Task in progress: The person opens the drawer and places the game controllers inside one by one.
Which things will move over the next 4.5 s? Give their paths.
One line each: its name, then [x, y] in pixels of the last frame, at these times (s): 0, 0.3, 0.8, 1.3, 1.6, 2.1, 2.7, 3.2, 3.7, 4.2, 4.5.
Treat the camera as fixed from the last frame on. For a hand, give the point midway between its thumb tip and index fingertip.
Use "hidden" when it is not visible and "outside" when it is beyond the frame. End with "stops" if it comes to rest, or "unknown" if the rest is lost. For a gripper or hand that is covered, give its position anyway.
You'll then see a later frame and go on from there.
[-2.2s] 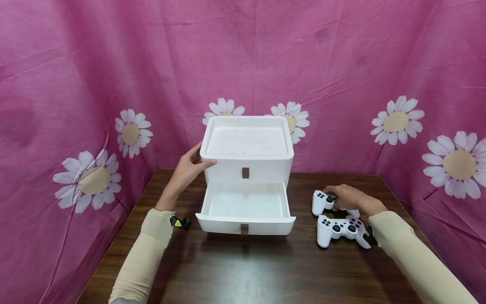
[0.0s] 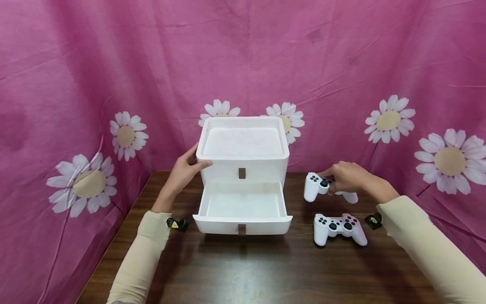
white game controller: [330, 186] [330, 184] [327, 181] [320, 177] [315, 175] [310, 175] [295, 180] [280, 184] [265, 188] [251, 192] [245, 196]
right hand: [329, 187] [329, 186] [325, 183] [317, 180] [313, 180] [309, 180] [299, 185] [286, 189] [267, 193] [252, 196] [247, 199]

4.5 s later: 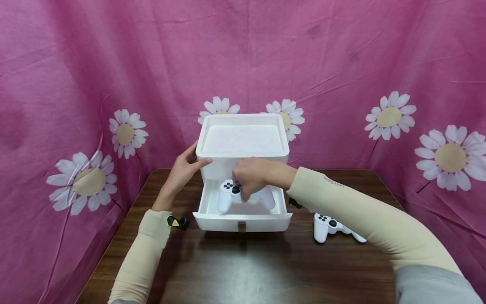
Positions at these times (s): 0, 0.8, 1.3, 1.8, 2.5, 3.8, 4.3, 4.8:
right hand: [247, 196] [244, 200] [243, 202] [244, 201] [245, 199] [262, 208] [256, 228] [250, 236]

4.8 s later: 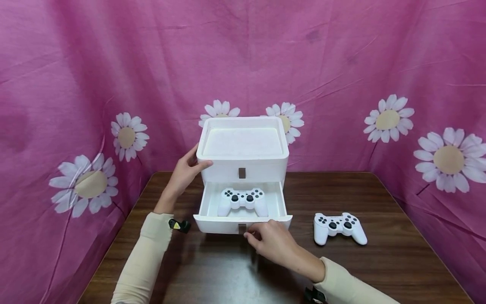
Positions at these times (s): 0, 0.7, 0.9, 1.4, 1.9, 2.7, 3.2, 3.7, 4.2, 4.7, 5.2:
white drawer with brown pull tab: [242, 216] [242, 216] [242, 217] [243, 217] [242, 208] [242, 193] stops
right hand: [250, 238] [243, 245] [242, 241] [243, 234] [242, 223] [243, 199] [244, 192] [251, 206] [245, 210] [245, 207] [246, 214]

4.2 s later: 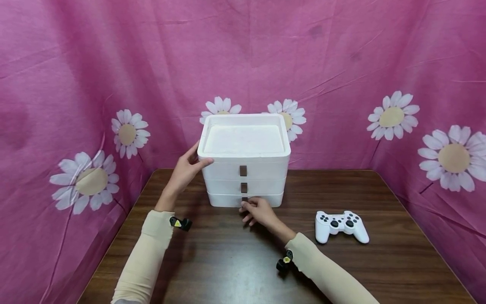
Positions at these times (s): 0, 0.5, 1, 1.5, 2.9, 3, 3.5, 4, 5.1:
white drawer with brown pull tab: [244, 201] [244, 201] [244, 205] [244, 211] [244, 225] stops
right hand: [246, 208] [246, 205] [247, 212] [246, 225] [246, 248] [246, 248] [257, 249] [280, 233] [327, 208]

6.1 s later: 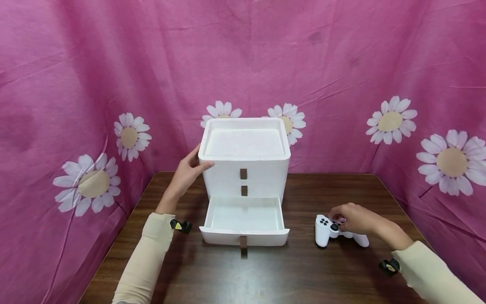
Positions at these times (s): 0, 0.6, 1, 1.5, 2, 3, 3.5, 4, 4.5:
white game controller: [341, 229] [341, 228] [341, 228] [341, 228] [340, 228] [329, 214] [322, 207] [311, 204] [295, 203]
right hand: [343, 228] [343, 229] [341, 230] [340, 229] [340, 228] [333, 218] [327, 212] [316, 208] [298, 206]

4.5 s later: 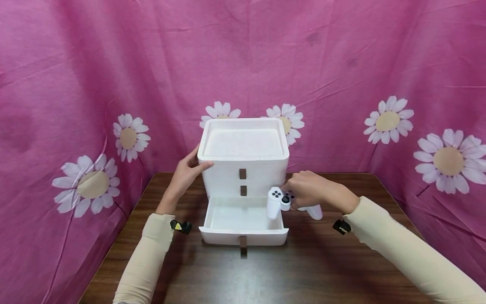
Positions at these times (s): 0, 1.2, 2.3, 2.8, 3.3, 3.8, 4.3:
white game controller: [294, 202] [259, 206] [249, 213] stops
right hand: [297, 205] [260, 209] [252, 216] [250, 219] [251, 218] stops

